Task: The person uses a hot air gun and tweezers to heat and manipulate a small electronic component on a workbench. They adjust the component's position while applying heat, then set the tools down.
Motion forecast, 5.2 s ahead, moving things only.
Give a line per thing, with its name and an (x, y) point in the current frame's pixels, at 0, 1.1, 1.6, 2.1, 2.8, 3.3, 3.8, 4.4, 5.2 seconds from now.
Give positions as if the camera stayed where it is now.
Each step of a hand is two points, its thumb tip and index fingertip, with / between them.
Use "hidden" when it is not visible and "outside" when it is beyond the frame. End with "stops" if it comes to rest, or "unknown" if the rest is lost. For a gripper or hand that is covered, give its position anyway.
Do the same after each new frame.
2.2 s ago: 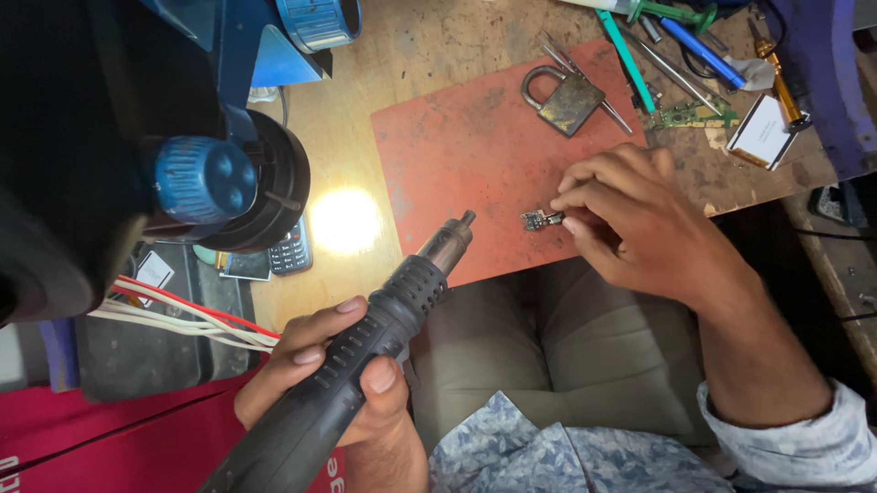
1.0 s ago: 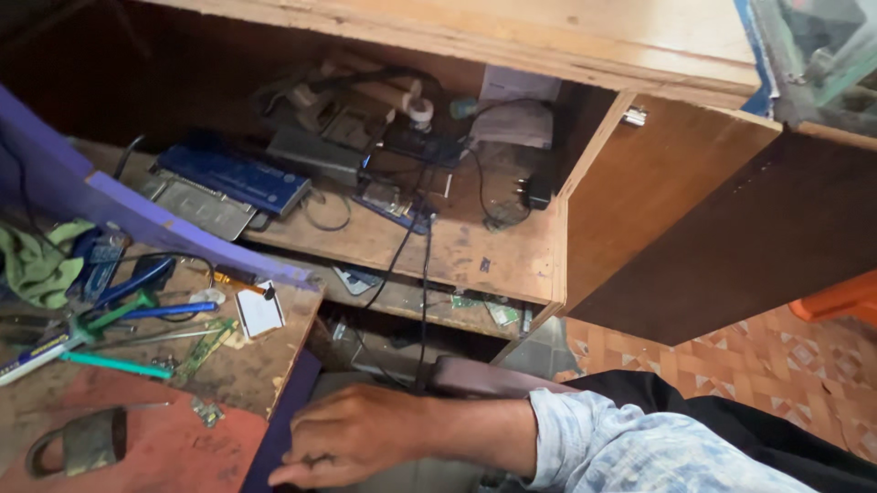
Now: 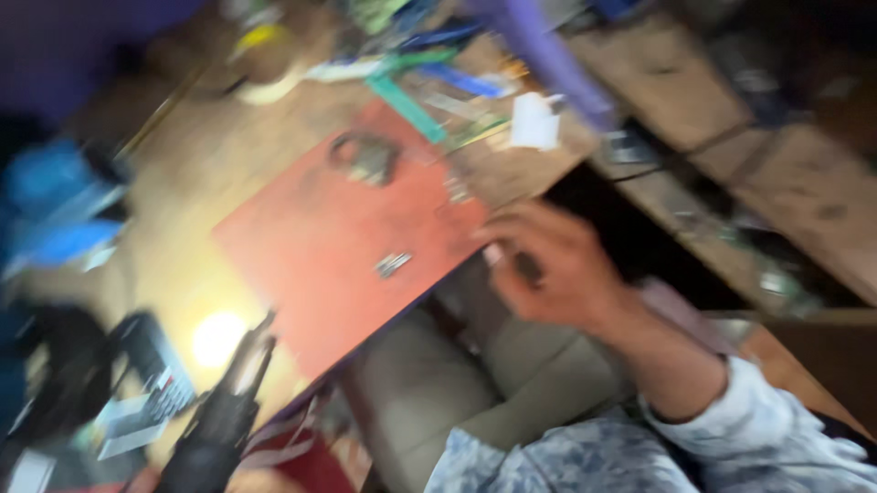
black hot air gun: (219, 422) outside outside outside outside outside (207, 472) (226, 456) (233, 450)
small circuit board component: (393, 264) (386, 285) (393, 272) (400, 269) (404, 259) stops
flux syringe with green plunger: (377, 66) (377, 66) (377, 66) (377, 66) (377, 66) (377, 66) (377, 66) (397, 85) (420, 137)
left hand: (170, 465)/(130, 479) outside outside outside outside (194, 490)/outside (191, 476)/outside (194, 491)/outside (206, 481)/(192, 489)
right hand: (496, 254)/(481, 232) (402, 269)/(372, 266) (407, 283)/(385, 259) (410, 279)/(396, 260) (448, 238)/(428, 239) (487, 164)/(470, 146) (588, 120)/(568, 106) (429, 100)/(412, 68) (473, 141)/(462, 126)

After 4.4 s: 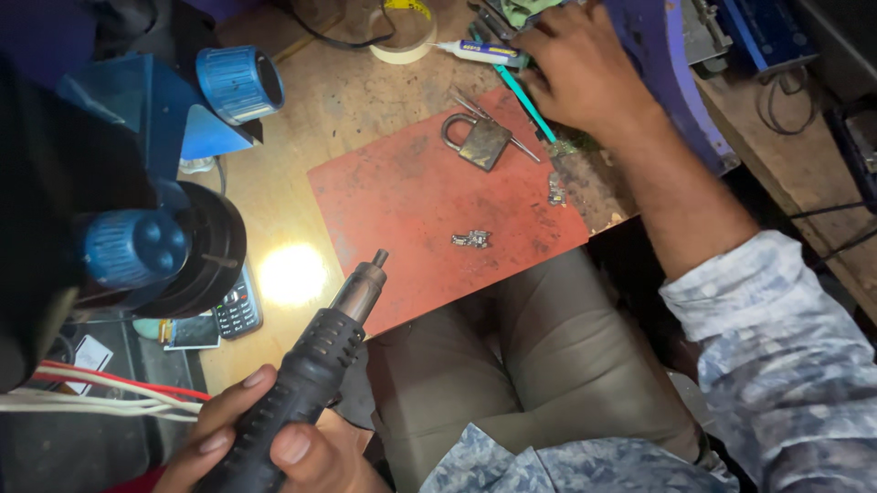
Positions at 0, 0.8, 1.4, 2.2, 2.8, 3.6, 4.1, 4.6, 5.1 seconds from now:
black hot air gun: (290, 404) (291, 398) (290, 403) (290, 405) (293, 411) (279, 427) (276, 433) (281, 433) (284, 431)
flux syringe with green plunger: (500, 55) (517, 115) (534, 107) (529, 120) (529, 120) (559, 78) (601, 108) (534, 184) (524, 198)
left hand: (261, 434)/(226, 438) (264, 425)/(247, 429) (248, 413)/(230, 419) (259, 418)/(222, 437) (246, 422)/(261, 388) (264, 453)/(217, 468) (272, 457)/(207, 469) (277, 452)/(212, 467) (280, 451)/(216, 467)
right hand: (526, 78)/(517, 40) (575, 127)/(563, 110) (563, 180)/(551, 151) (632, 98)/(626, 57) (610, 130)/(563, 96) (558, 101)/(566, 58) (713, 110)/(624, 153) (628, 123)/(550, 212) (584, 153)/(530, 222)

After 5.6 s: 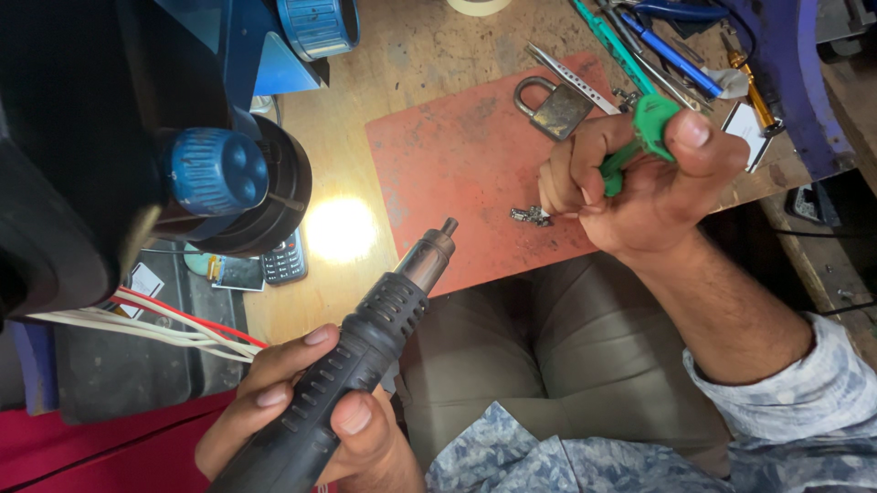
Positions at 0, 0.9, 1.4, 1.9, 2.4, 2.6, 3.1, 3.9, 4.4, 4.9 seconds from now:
flux syringe with green plunger: (611, 171) (627, 168) (628, 179) (623, 191) (723, 119) (675, 80) (712, 34) stops
brass padlock: (556, 110) (556, 110) (556, 110) (556, 110) (556, 110) (556, 110) (556, 110) (542, 139) (506, 204) (506, 204)
perforated steel tweezers: (578, 84) (578, 84) (578, 84) (578, 84) (578, 84) (578, 84) (569, 86) (546, 63) (576, 78) (582, 85)
left hand: (337, 390)/(270, 395) (325, 389)/(264, 396) (326, 394)/(263, 395) (329, 391)/(266, 392) (327, 393)/(270, 399) (327, 397)/(265, 397) (319, 386)/(267, 395) (309, 395)/(254, 397) (306, 387)/(258, 400) (351, 368)/(286, 389)
right hand: (688, 127)/(604, 200) (708, 127)/(618, 199) (702, 157)/(618, 213) (693, 173)/(612, 229) (763, 158)/(670, 149) (666, 126)/(661, 80) (593, 122)/(598, 96) (565, 177)/(529, 132) (550, 208)/(506, 173) (601, 128)/(622, 108)

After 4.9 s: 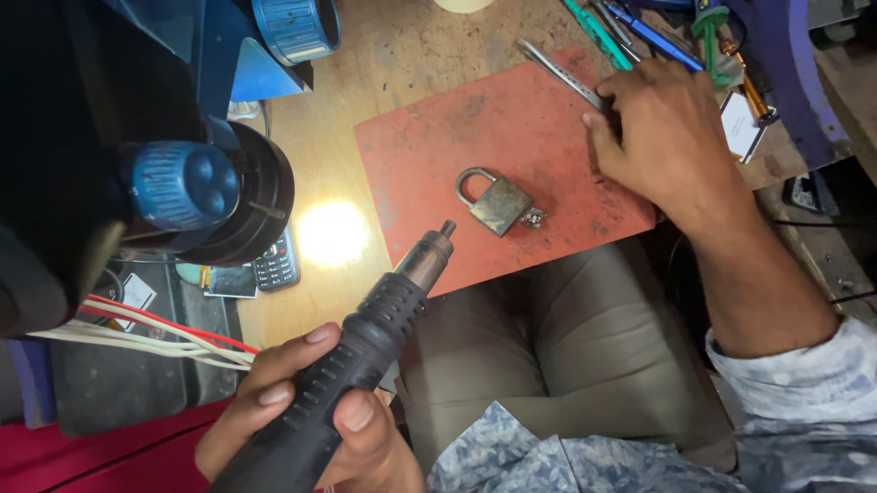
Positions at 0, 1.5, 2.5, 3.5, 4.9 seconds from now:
black hot air gun: (337, 374) (303, 390) (304, 392) (306, 392) (312, 408)
small circuit board component: (532, 218) hidden (505, 202) (511, 230) (511, 230)
brass padlock: (497, 203) (499, 199) (538, 200) stops
perforated steel tweezers: (570, 79) (592, 124) hidden hidden (597, 229)
left hand: (346, 375)/(282, 399) (293, 408)/(238, 418) (297, 407)/(237, 420) (301, 412)/(242, 425) (374, 378)/(280, 388)
right hand: (591, 121)/(611, 101) (509, 237)/(483, 184) (515, 213)/(513, 197) (541, 201)/(528, 180) (611, 242)/(589, 221)

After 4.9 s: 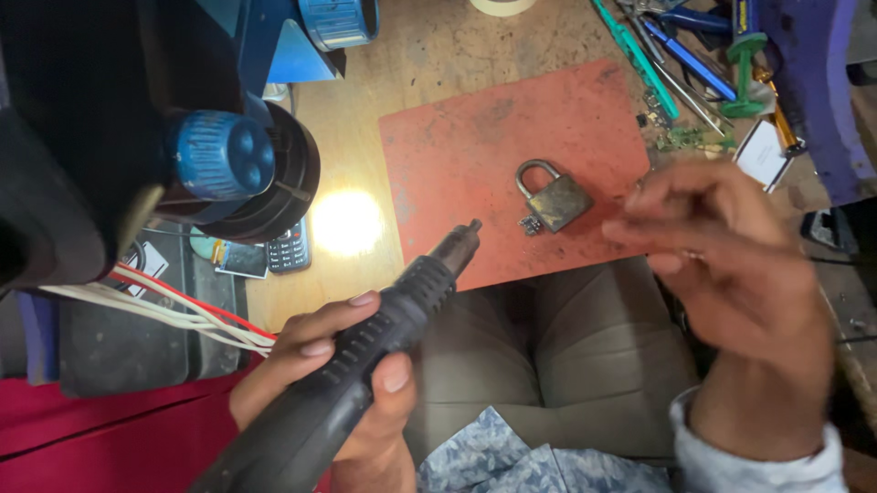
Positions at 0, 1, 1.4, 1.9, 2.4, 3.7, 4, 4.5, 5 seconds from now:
black hot air gun: (337, 379) (415, 367) (429, 348) (460, 330) (506, 285) (516, 254) stops
perforated steel tweezers: (671, 226) (604, 296) (600, 295) (603, 295) (613, 300) stops
left hand: (401, 356)/(306, 356) (539, 282)/(464, 251) (552, 274)/(484, 254) (564, 281)/(509, 246) (596, 249)/(552, 216) (597, 244)/(552, 200) (598, 246)/(556, 205) stops
right hand: (649, 249)/(629, 226) (590, 299)/(593, 286) (588, 297)/(588, 283) (588, 295)/(588, 282) (590, 291)/(593, 282) stops

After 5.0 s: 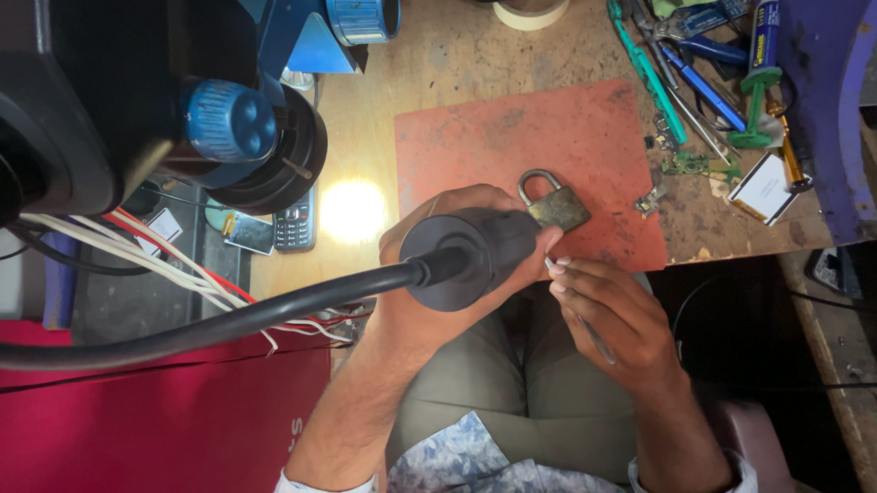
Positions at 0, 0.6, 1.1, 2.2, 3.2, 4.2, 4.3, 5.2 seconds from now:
black hot air gun: (473, 252) (471, 254) (475, 254) (467, 254) (464, 251) (466, 248) (464, 248) (450, 252)

